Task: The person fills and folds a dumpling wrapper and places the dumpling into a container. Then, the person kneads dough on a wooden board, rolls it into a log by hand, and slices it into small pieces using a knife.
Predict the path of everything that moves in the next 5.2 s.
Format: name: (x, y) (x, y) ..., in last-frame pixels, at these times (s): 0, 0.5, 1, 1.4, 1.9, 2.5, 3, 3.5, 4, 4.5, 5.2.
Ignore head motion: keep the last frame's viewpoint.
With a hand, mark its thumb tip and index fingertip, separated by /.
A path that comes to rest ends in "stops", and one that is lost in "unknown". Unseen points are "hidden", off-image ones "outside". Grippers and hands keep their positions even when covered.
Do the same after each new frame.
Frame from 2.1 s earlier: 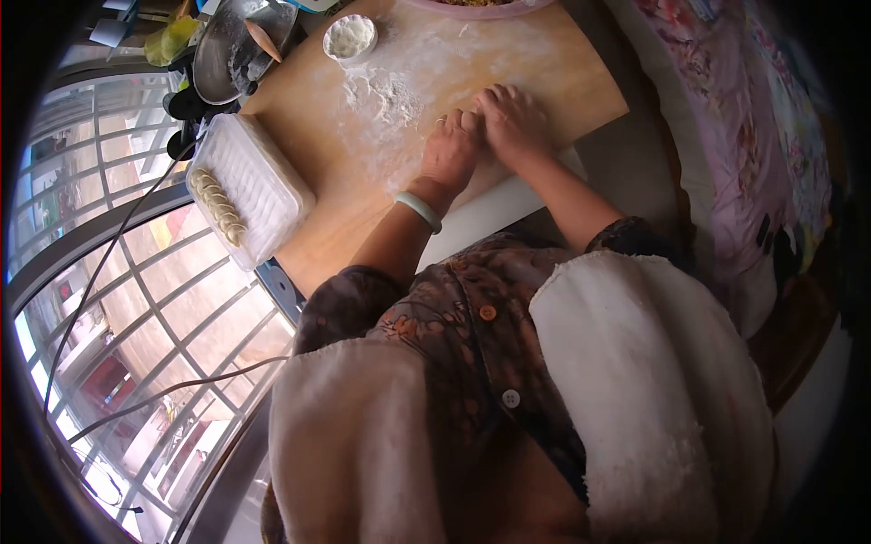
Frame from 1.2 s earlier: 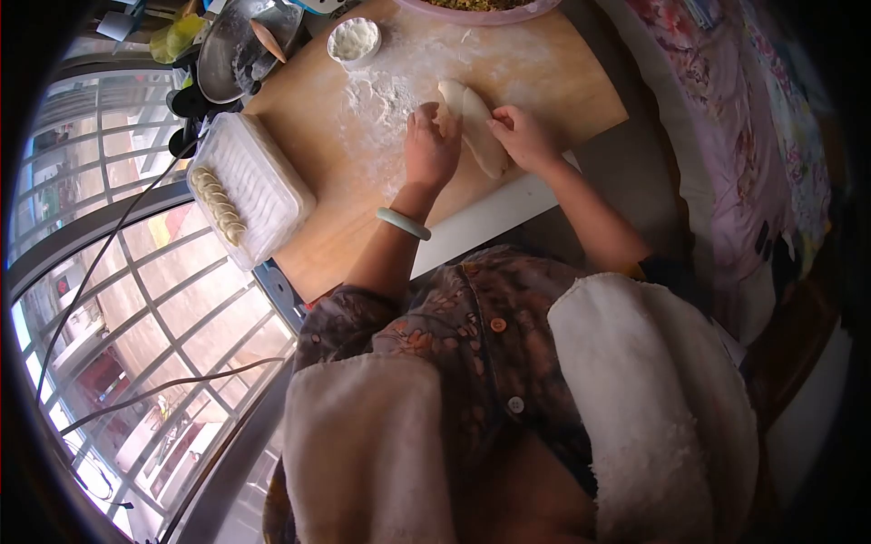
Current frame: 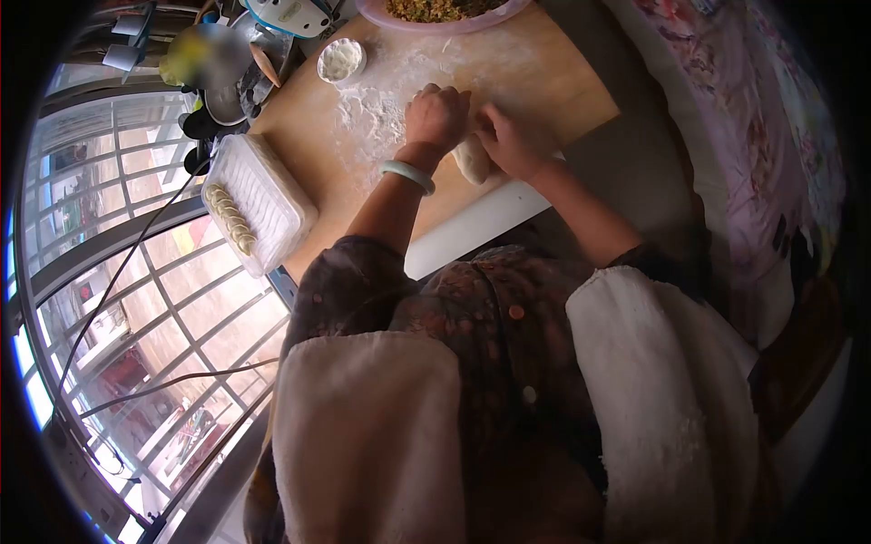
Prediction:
lump of white dough: (470, 152) (479, 155) (470, 138) (489, 157) (474, 140) (492, 163) (482, 147) (479, 152) (492, 131) (480, 120) (496, 148)
left hand: (470, 106)/(458, 105) (476, 140)/(467, 105) (465, 69)/(457, 80) (484, 139)/(477, 136) (475, 92)/(468, 87) (487, 135)/(478, 131) (486, 110)/(475, 97) (469, 107)/(465, 103) (489, 121)/(481, 107) (476, 74)/(466, 76) (484, 131)/(481, 124)
right hand: (479, 131)/(477, 117) (483, 116)/(479, 106) (470, 103)/(473, 96) (490, 161)/(490, 147) (480, 114)/(479, 100) (492, 160)/(497, 146) (490, 118)/(489, 106) (487, 149)/(490, 131) (492, 124)/(498, 110) (476, 105)/(491, 105) (498, 152)/(503, 132)

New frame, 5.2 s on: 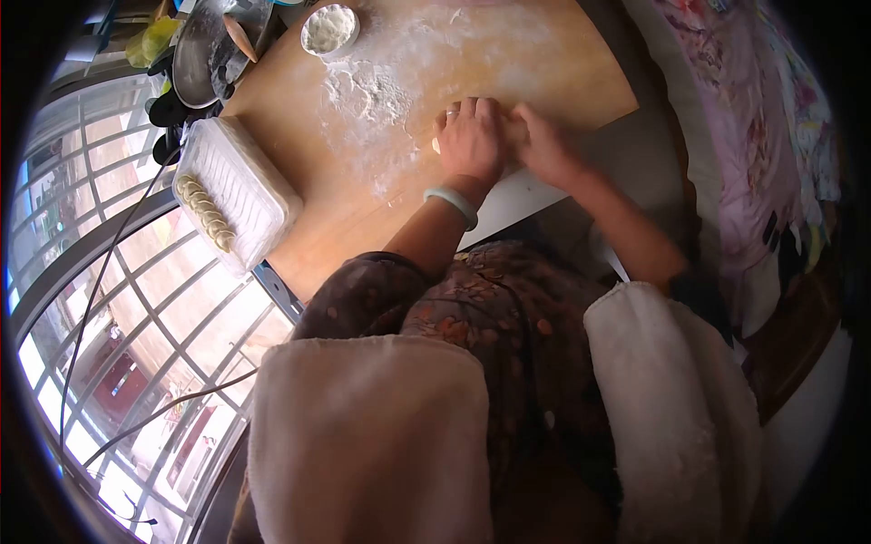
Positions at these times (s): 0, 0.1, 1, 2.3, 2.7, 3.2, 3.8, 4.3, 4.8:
lump of white dough: (509, 136) (508, 122) (508, 141) (504, 124) (504, 105) (490, 117) (520, 147) (501, 104) (493, 135)
left hand: (497, 117)/(494, 108) (492, 97)/(487, 92) (500, 115)/(489, 105) (481, 76)/(449, 61) (488, 65)/(476, 57) (487, 33)/(469, 43) (509, 126)/(499, 121) (478, 57)/(470, 61) (486, 86)/(471, 89)
right hand: (510, 141)/(516, 119) (507, 128)/(514, 107) (512, 152)/(522, 133) (525, 108)/(521, 110) (505, 99)/(499, 91) (498, 87)/(497, 80) (517, 151)/(512, 130) (494, 80)/(487, 72) (510, 127)/(505, 117)

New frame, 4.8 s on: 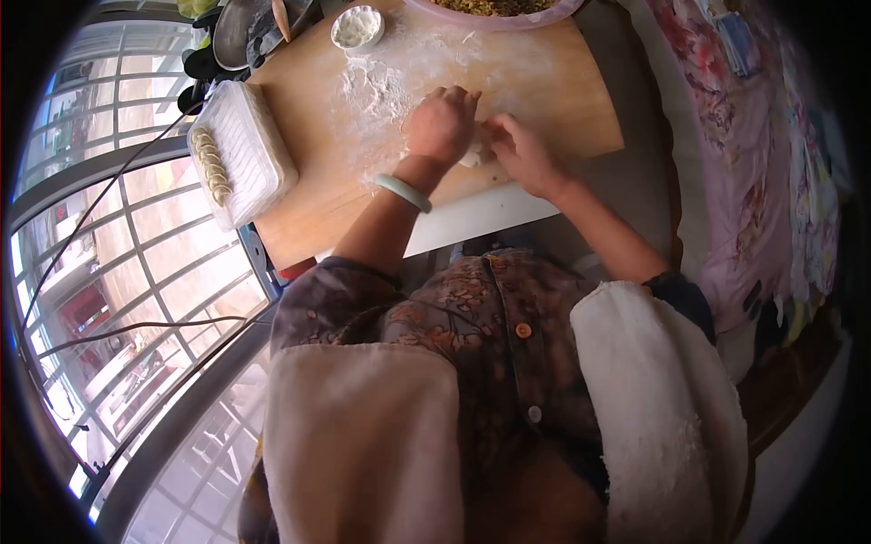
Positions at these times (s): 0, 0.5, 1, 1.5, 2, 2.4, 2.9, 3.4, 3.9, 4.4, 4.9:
lump of white dough: (476, 147) (490, 121) (475, 106) (498, 141) (486, 92) (475, 103) (462, 137) (432, 132) (443, 109) (425, 126) (439, 110)
left hand: (479, 102)/(467, 104) (480, 118)/(474, 111) (475, 78)/(464, 65) (487, 131)/(479, 121) (473, 60)/(469, 64) (473, 37)/(467, 53) (454, 137)/(458, 114) (434, 138)/(429, 113) (431, 104)/(419, 100) (429, 150)/(417, 122) (425, 106)/(415, 86)
right hand: (492, 142)/(490, 133) (491, 126)/(494, 108) (471, 84)/(480, 83) (496, 155)/(503, 137) (488, 97)/(499, 85) (482, 86)/(496, 77) (455, 61)/(461, 80) (428, 102)/(436, 105) (412, 56)/(430, 62) (430, 105)/(437, 104) (406, 64)/(423, 69)

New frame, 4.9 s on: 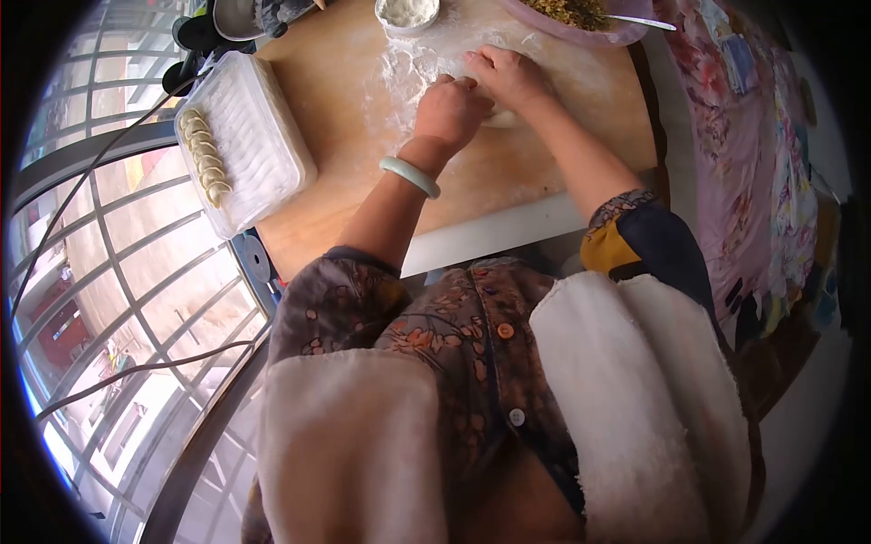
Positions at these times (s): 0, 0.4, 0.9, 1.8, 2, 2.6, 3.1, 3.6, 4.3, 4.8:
lump of white dough: (498, 112) (493, 142) (499, 113) (497, 111) (484, 122) (587, 150) (612, 160) (506, 132) (486, 155) (484, 148)
left hand: (487, 106)/(473, 82) (489, 159)/(492, 134) (488, 93)/(474, 73) (510, 130)/(465, 72) (453, 143)/(411, 93) (466, 175)/(435, 122) (570, 175)/(565, 116) (485, 147)/(465, 117) (492, 171)/(471, 133) (492, 161)/(475, 125)
right hand: (467, 56)/(479, 64) (490, 114)/(494, 116) (481, 48)/(487, 56) (490, 62)/(493, 61) (480, 126)/(479, 101) (582, 150)/(592, 126) (622, 154)/(618, 133) (527, 106)/(502, 102) (467, 94)/(476, 96) (451, 82)/(469, 91)

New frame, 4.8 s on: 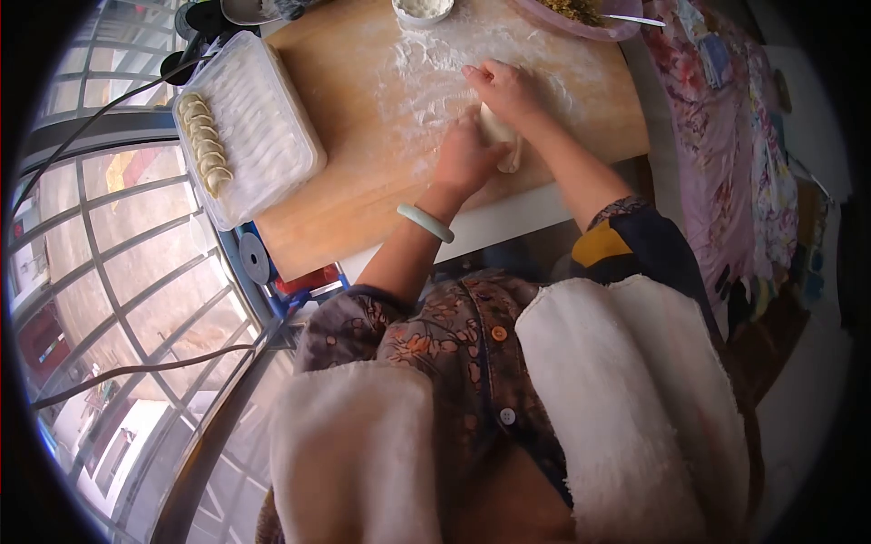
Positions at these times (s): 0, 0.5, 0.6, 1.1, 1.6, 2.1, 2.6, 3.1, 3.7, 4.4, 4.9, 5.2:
lump of white dough: (498, 133) (486, 156) (485, 140) (491, 118) (480, 166) (479, 144) (491, 138) (459, 137) (470, 121) (463, 149) (470, 124) (477, 171)
left hand: (507, 145)/(487, 113) (476, 153)/(470, 124) (456, 158)/(450, 130) (464, 145)/(456, 131) (479, 164)/(476, 141) (467, 133)/(453, 112) (478, 131)/(473, 109) (459, 151)/(452, 134) (460, 107)/(446, 94) (461, 149)/(456, 134) (464, 108)/(447, 96) (476, 178)/(474, 161)
right hand: (469, 69)/(482, 80) (485, 131)/(486, 126) (482, 124)/(485, 121) (465, 67)/(479, 76) (479, 132)/(482, 132) (457, 83)/(465, 87) (460, 74)/(461, 83) (456, 111)/(460, 113) (434, 68)/(440, 68) (465, 106)/(469, 110) (457, 58)/(462, 67) (469, 124)/(472, 121)

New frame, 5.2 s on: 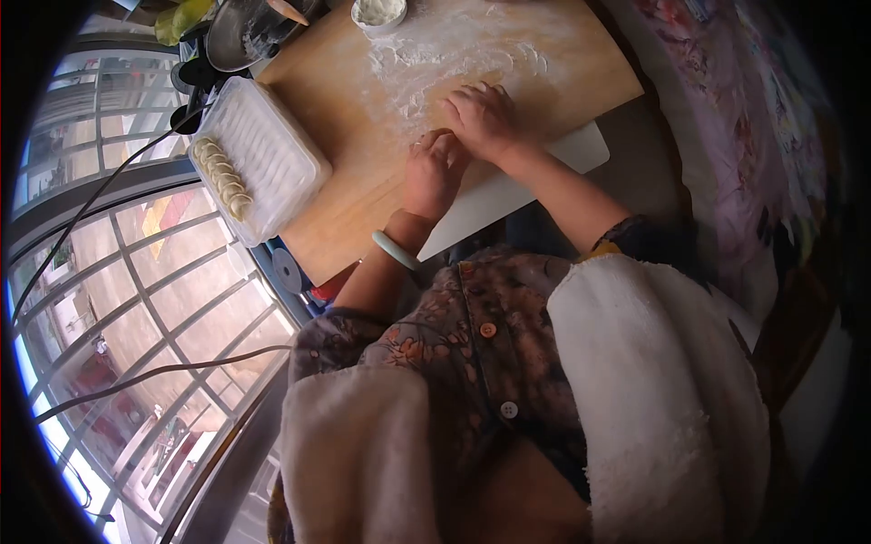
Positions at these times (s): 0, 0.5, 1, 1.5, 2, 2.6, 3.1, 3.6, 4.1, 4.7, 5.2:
lump of white dough: (463, 147) (459, 135) (479, 104) (488, 107) (475, 133) (496, 125) (473, 127) (469, 108) (467, 156) (451, 101) (478, 115)
left hand: (464, 154)/(457, 139) (461, 136)/(441, 120) (474, 139)/(466, 105) (486, 111)/(490, 111) (468, 136)/(455, 127) (487, 131)/(473, 109) (448, 143)/(432, 124) (458, 134)/(435, 119) (453, 161)/(441, 138) (419, 154)/(414, 143) (418, 154)/(415, 147)
right hand: (442, 106)/(447, 103) (445, 91)/(450, 93) (487, 40)/(479, 51) (472, 52)/(471, 69) (415, 85)/(424, 87) (444, 78)/(459, 85) (451, 96)/(459, 95) (426, 72)/(447, 73) (456, 137)/(465, 127) (407, 67)/(422, 69) (436, 118)/(447, 108)

